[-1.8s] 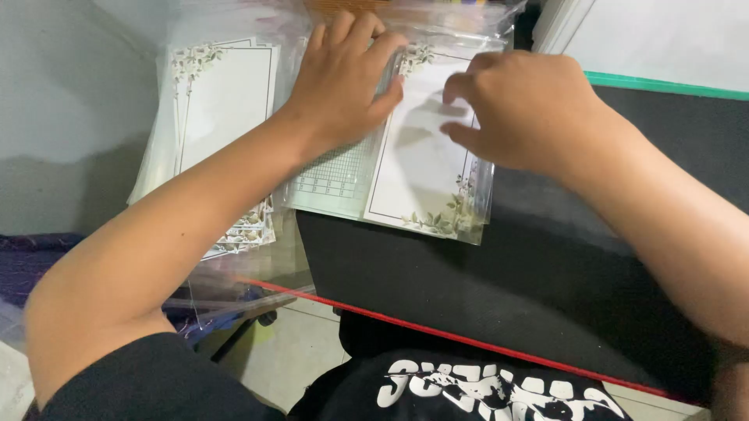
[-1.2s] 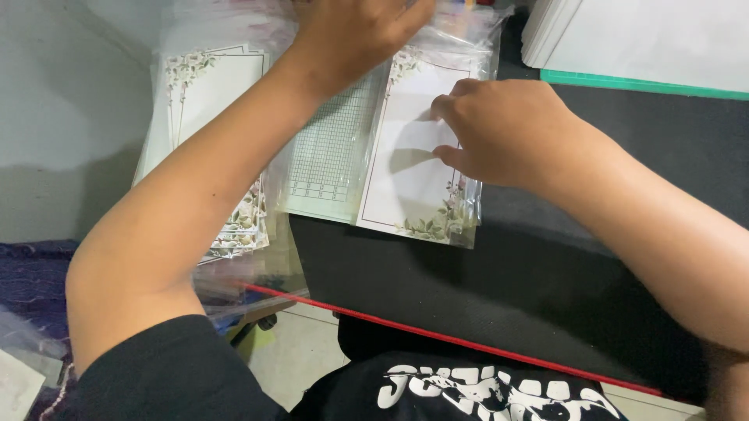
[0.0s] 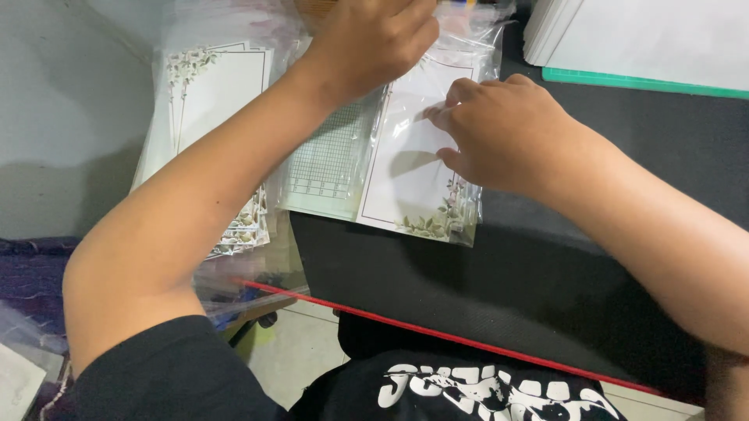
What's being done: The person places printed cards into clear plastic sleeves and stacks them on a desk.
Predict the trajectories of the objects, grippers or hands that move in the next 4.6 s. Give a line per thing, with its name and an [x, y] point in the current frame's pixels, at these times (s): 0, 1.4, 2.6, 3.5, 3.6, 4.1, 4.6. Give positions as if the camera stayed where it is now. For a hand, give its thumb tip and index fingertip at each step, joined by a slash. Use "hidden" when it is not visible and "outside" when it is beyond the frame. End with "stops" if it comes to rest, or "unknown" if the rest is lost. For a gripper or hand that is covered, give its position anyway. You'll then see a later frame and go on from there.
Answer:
floral card in clear sleeve: [421, 147] [421, 144] [421, 133] [426, 138] [423, 138] [425, 135] [428, 125]
left hand: [399, 4]/[403, 39] [406, 170]/[371, 121] [394, 122]/[370, 81] [398, 129]/[377, 85] [397, 128]/[381, 70] [378, 140]/[389, 74] [392, 123]/[383, 75]

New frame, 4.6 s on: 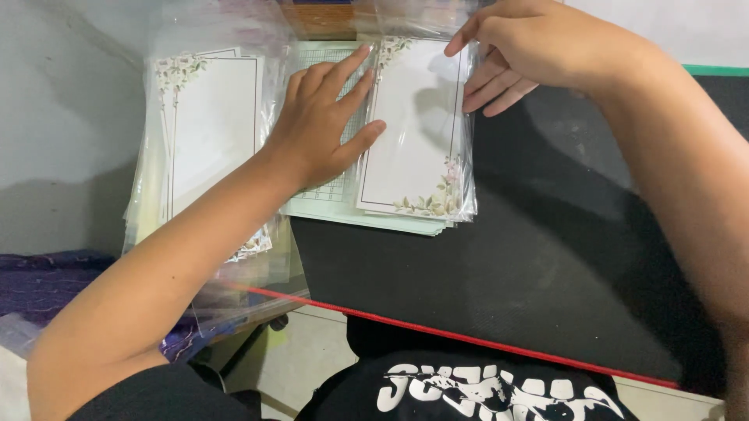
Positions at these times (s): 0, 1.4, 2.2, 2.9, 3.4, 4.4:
floral card in clear sleeve: [213, 138] [213, 138] [213, 138] [267, 186] stops
left hand: [381, 126]/[370, 79] [384, 135]/[376, 72] [387, 134]/[380, 74] [407, 195]/[401, 103] [437, 277]/[444, 182] [279, 147]/[243, 132]
right hand: [497, 40]/[451, 60] [393, 133]/[386, 61] [400, 132]/[387, 65] [398, 135]/[383, 70] [395, 134]/[382, 70] [397, 117]/[396, 83]

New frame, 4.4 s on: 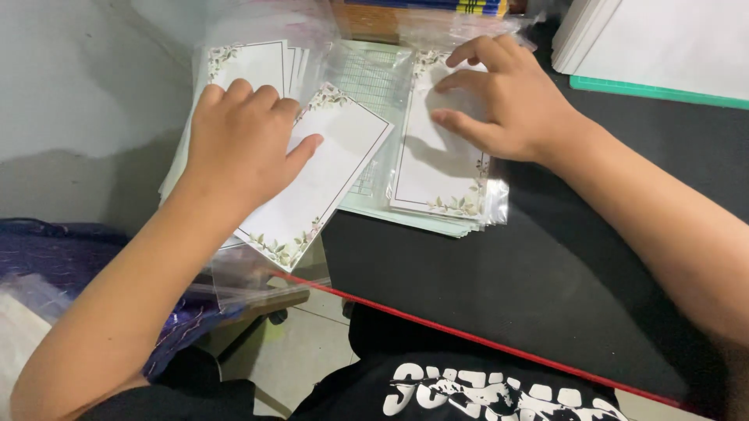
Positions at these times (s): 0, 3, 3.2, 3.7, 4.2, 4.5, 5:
floral card in clear sleeve: [308, 175] [454, 126] [456, 126] [459, 125] [460, 131] stops
left hand: [318, 138]/[285, 121] [424, 90]/[424, 88] [426, 97]/[427, 88] [429, 114]/[428, 91] [436, 119]/[427, 88] [434, 118]/[424, 86] [433, 117]/[422, 90]
right hand: [437, 118]/[438, 87] [480, 65]/[487, 41] [475, 66]/[473, 68] [445, 106]/[446, 102] [457, 88]/[456, 86] [459, 83]/[461, 85] [452, 85]/[458, 84]

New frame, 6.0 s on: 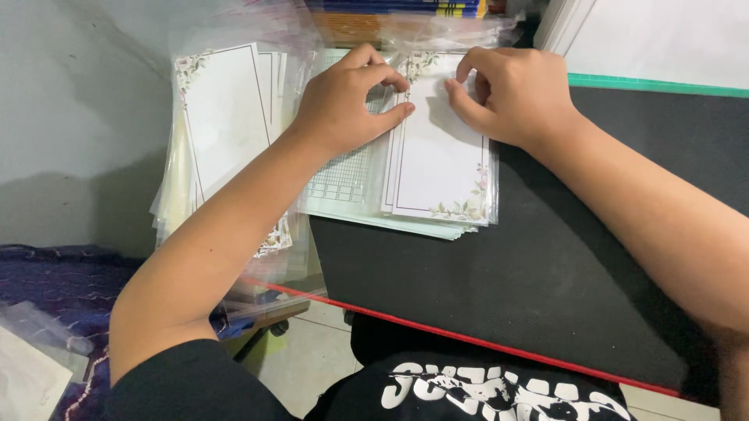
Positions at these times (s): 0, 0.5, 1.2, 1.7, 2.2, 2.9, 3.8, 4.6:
floral card in clear sleeve: [229, 129] [229, 129] [229, 129] [229, 129] [229, 129] [229, 129] [251, 158] [239, 172]
left hand: [411, 110]/[403, 94] [408, 102]/[401, 90] [413, 114]/[399, 93] [414, 113]/[404, 95] [415, 118]/[394, 77] [403, 108]/[387, 69] [308, 148]/[288, 103] [309, 246]/[275, 169]
right hand: [451, 81]/[466, 82] [450, 80]/[458, 77] [441, 88]/[455, 69] [445, 90]/[457, 69] [470, 71]/[461, 64] [494, 65]/[515, 78] [417, 144]/[411, 128] [421, 110]/[426, 119]

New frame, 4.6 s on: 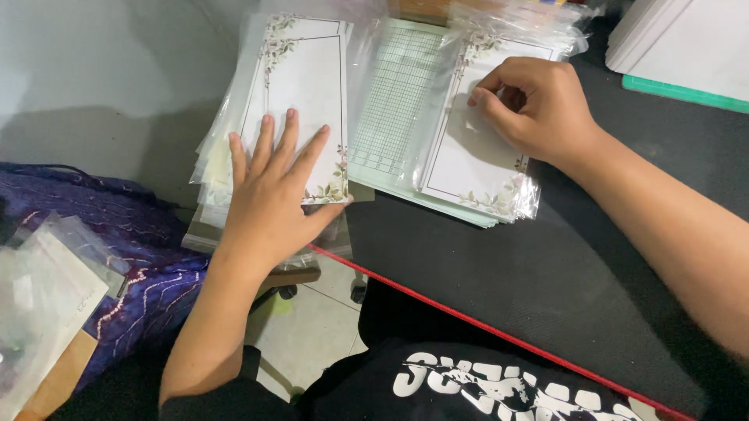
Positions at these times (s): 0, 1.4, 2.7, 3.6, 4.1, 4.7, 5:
floral card in clear sleeve: [298, 119] [501, 148] [518, 109] stops
left hand: [343, 209]/[325, 128] [472, 267]/[501, 193] [486, 126]/[464, 53] [488, 125]/[472, 55] [484, 125]/[467, 49] [487, 128]/[471, 67] [474, 125]/[474, 63]
right hand: [478, 92]/[481, 103] [546, 21]/[532, 10] [582, 62]/[549, 17] [500, 94]/[485, 88] [490, 117]/[486, 59] [499, 105]/[492, 61] [485, 104]/[492, 110]

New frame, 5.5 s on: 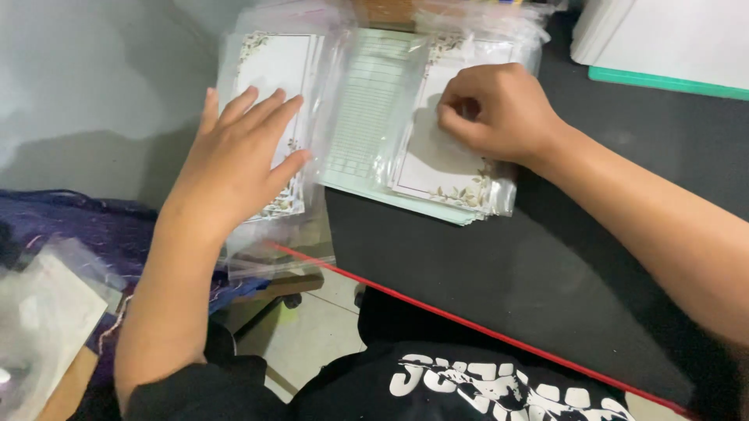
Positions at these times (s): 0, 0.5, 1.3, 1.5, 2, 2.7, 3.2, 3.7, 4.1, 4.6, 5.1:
floral card in clear sleeve: [454, 123] [374, 160] [374, 160] [374, 160] hidden hidden hidden hidden hidden hidden hidden
floral card in clear sleeve: [272, 117] [265, 121] [255, 118] [380, 103] [464, 129] [458, 127] [464, 122] [458, 120] stops
left hand: [309, 158]/[304, 101] [281, 189]/[262, 136] [278, 160]/[238, 117] [375, 181]/[346, 132] [452, 230]/[447, 180] [491, 225]/[470, 146] [461, 134]/[422, 97] [446, 115]/[412, 82] [448, 113]/[450, 58] [444, 111]/[449, 61] [443, 99]/[447, 64]
right hand: [450, 105]/[464, 120] [482, 90]/[486, 110] [455, 102]/[458, 79] [482, 82]/[449, 85] [481, 38]/[470, 28] [487, 42]/[489, 8] [484, 89]/[511, 90] [475, 97]/[511, 101] [472, 89]/[484, 74] [463, 108]/[472, 75] [457, 110]/[484, 61]

